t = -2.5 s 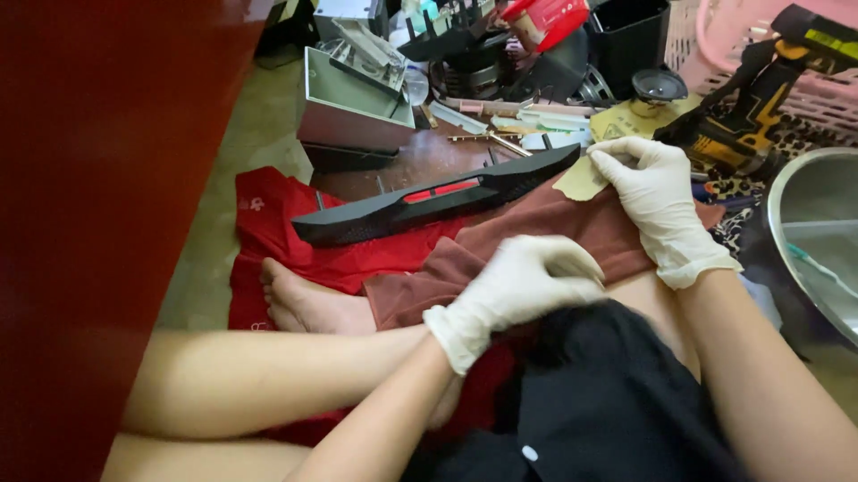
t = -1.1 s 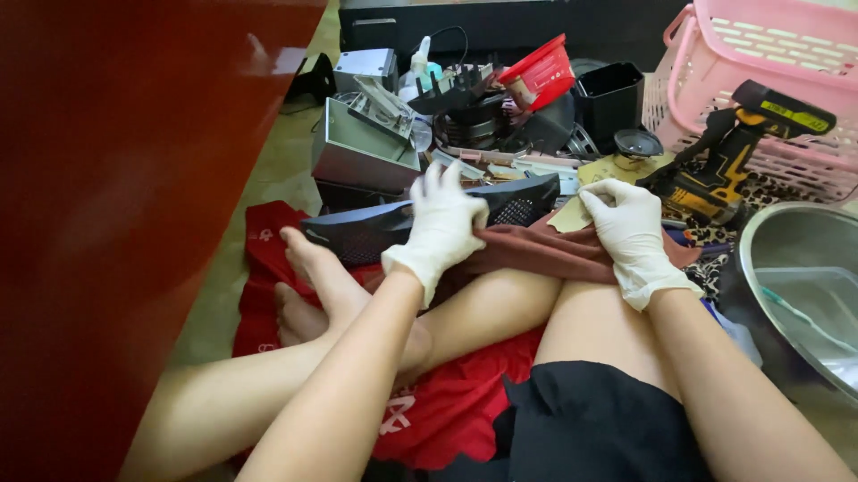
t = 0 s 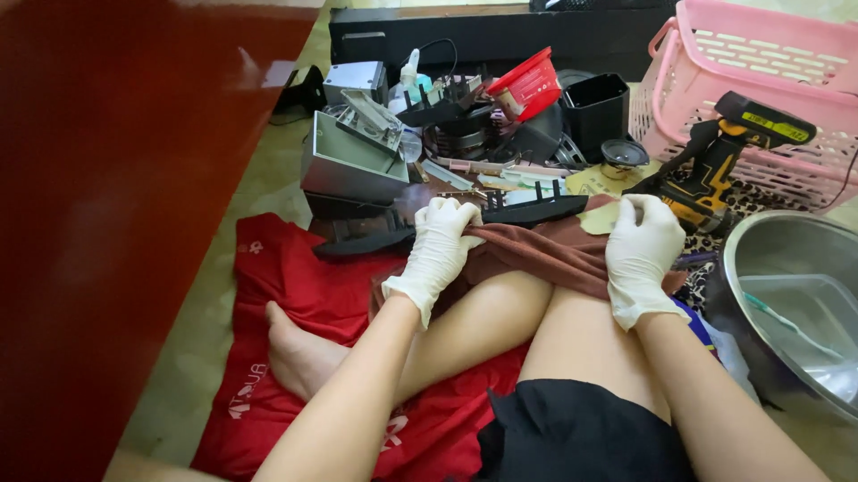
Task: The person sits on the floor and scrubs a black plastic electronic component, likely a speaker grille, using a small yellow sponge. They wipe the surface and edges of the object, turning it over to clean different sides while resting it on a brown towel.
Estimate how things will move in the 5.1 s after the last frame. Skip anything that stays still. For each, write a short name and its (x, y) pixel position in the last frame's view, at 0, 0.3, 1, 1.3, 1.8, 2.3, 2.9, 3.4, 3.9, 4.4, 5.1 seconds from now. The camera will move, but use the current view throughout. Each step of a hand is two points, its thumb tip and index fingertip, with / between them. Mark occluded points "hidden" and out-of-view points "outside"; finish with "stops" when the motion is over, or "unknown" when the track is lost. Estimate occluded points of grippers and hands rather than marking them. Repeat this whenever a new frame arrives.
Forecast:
black plastic speaker grille panel: (463, 214) (463, 214) (463, 214) (463, 214) (463, 214) (401, 203) (412, 230) (413, 236) (415, 250) (406, 255) (410, 257)
small yellow scrubbing pad: (599, 218) (602, 220) (675, 228) (567, 173) (472, 228) (479, 220) (467, 222) (462, 227) (446, 228) (442, 261) (437, 256)
brown towel: (550, 252) (553, 254) (562, 283) (548, 309) (512, 296) stops
left hand: (485, 243)/(475, 227) (476, 263)/(469, 244) (538, 368)/(550, 349) (509, 295)/(506, 302) (372, 279)/(331, 237) (400, 271)/(382, 258) (456, 284)/(428, 292) (426, 277)/(411, 291) (412, 305)/(408, 302) (420, 298)/(412, 305) (415, 303)/(407, 304)
right hand: (621, 204)/(621, 203) (635, 201)/(636, 204) (703, 208)/(705, 216) (586, 155)/(586, 149) (477, 216)/(487, 205) (491, 213)/(496, 197) (476, 212)/(480, 196) (468, 218)/(470, 199) (448, 220)/(452, 202) (441, 259)/(439, 238) (436, 248)/(438, 227)

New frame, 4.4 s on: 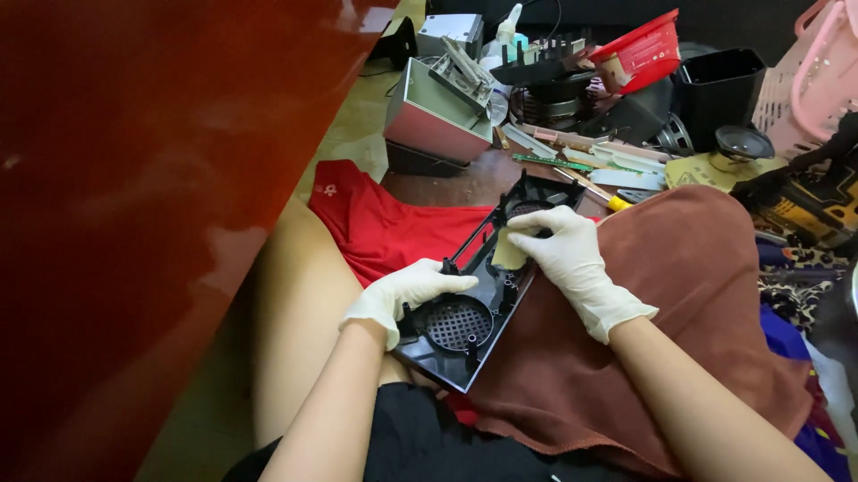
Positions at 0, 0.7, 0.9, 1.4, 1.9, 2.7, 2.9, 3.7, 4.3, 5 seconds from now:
black plastic speaker grille panel: (492, 268) (492, 266) (494, 262) (493, 262) (493, 262) (490, 262) (488, 262) (487, 263) (489, 260) (491, 246)
small yellow scrubbing pad: (509, 249) (506, 243) (512, 231) (512, 232) (512, 233) (509, 237) (503, 243) (507, 239) (516, 227) (570, 185)
left hand: (479, 286)/(469, 290) (472, 289)/(463, 288) (470, 288)/(461, 288) (470, 289)/(460, 287) (469, 287)/(461, 286) (469, 289)/(461, 287) (467, 288)/(460, 287) (467, 286)/(458, 286) (465, 287)/(459, 284) (464, 278)/(460, 271)
right hand: (509, 247)/(510, 224) (505, 234)/(512, 212) (509, 228)/(516, 208) (508, 226)/(513, 210) (508, 225)/(514, 210) (511, 230)/(516, 217) (508, 235)/(512, 219) (509, 234)/(513, 217) (531, 216)/(529, 199) (571, 183)/(576, 187)

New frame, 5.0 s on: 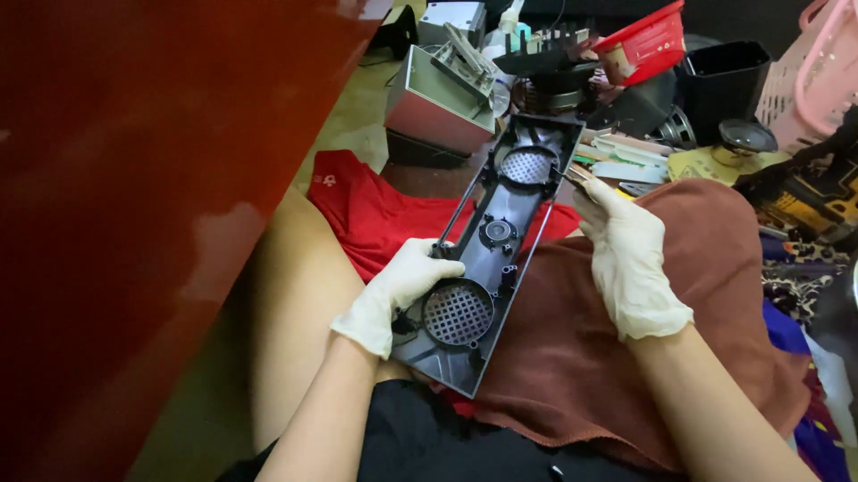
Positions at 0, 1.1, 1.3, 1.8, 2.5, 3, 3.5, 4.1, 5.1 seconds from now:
black plastic speaker grille panel: (496, 237) (481, 195) (487, 206) (505, 220) stops
small yellow scrubbing pad: (578, 175) (533, 187) (533, 201) (559, 188) (538, 200) (546, 195) (538, 215) (551, 200) (547, 200)
left hand: (466, 270)/(462, 263) (452, 243)/(446, 221) (459, 248)/(454, 226) (474, 263)/(474, 248) stops
right hand: (579, 173)/(584, 178) (527, 189)/(533, 187) (519, 201)/(533, 199) (549, 189)/(548, 197) (540, 189)/(534, 204) (547, 190)/(541, 204) (526, 221)/(525, 204) (545, 202)/(526, 196) (543, 199)/(521, 197)

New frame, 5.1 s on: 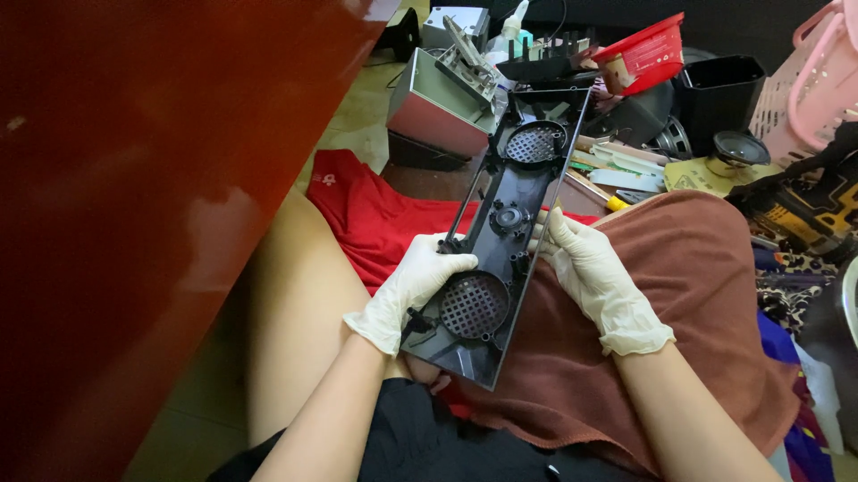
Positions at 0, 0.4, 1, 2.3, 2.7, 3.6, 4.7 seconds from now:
black plastic speaker grille panel: (507, 221) (510, 222) (509, 220) (512, 225) (511, 222) (517, 219) (571, 205)
small yellow scrubbing pad: (554, 206) (561, 199) (556, 212) (563, 202) (558, 213) (577, 189) hidden
left hand: (483, 267)/(478, 250) (482, 268)/(478, 253) (482, 265)/(479, 251) (482, 268)/(481, 253) (481, 265)/(478, 251) (486, 264)/(483, 251) (541, 251)/(534, 235)
right hand: (550, 205)/(527, 203) (566, 198)/(532, 204) (549, 218)/(537, 209) (557, 200)/(532, 206) (554, 216)/(536, 210) (578, 189)/(534, 204) (627, 187)/(574, 189)

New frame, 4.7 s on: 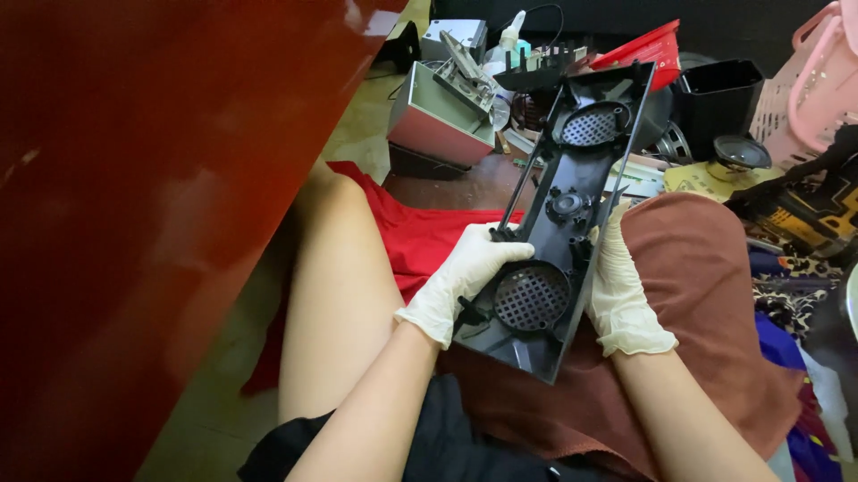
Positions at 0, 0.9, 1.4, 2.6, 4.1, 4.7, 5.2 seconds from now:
black plastic speaker grille panel: (564, 209) (565, 215) (563, 201) (524, 226) (503, 236) (503, 247) (497, 242)
left hand: (535, 255)/(529, 239) (530, 258)/(524, 244) (542, 245)/(533, 235) (509, 269)/(500, 259) (487, 271)/(481, 263) (482, 274)/(473, 272) (474, 269)/(466, 268)
right hand: (617, 191)/(566, 194) (590, 197)/(561, 204) (585, 196)/(563, 206) (576, 200)/(542, 214) (533, 238)/(526, 220) (534, 256)/(522, 249) (533, 253)/(517, 240)

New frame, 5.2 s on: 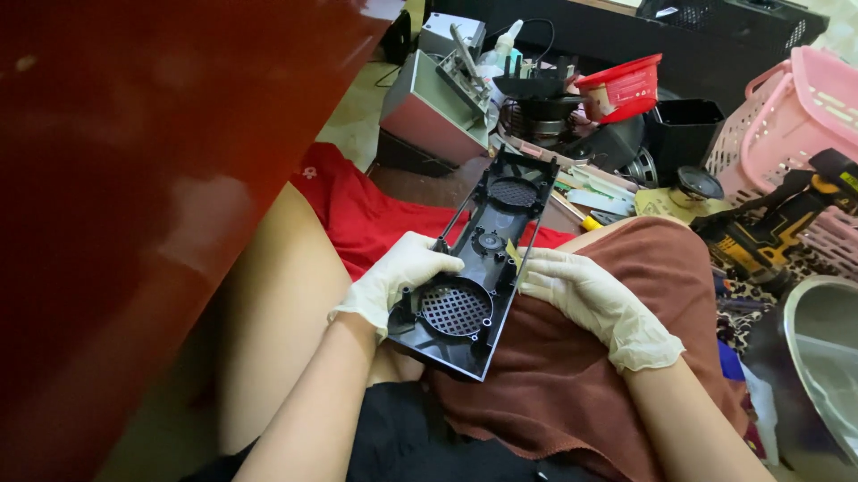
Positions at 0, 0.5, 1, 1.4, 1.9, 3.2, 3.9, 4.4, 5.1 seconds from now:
black plastic speaker grille panel: (488, 245) (500, 241) (494, 238) (503, 243) (511, 248) (517, 253) (514, 245) stops
small yellow scrubbing pad: (513, 253) (529, 237) (538, 236) (545, 233) (544, 229) (558, 225) (557, 222) (545, 228) (546, 229)
left hand: (463, 269)/(454, 267) (483, 268)/(476, 259) (479, 267)/(471, 257) (479, 272)/(475, 260) (481, 279)/(475, 268) (482, 283)/(476, 271) (479, 274)/(477, 261) stops
right hand: (527, 258)/(510, 245) (543, 251)/(539, 235) (548, 244)/(550, 236) (553, 240)/(556, 236) (549, 242)/(552, 237) (560, 235)/(565, 236) (562, 235)/(564, 236) (553, 236)/(556, 235) (552, 236)/(554, 234)

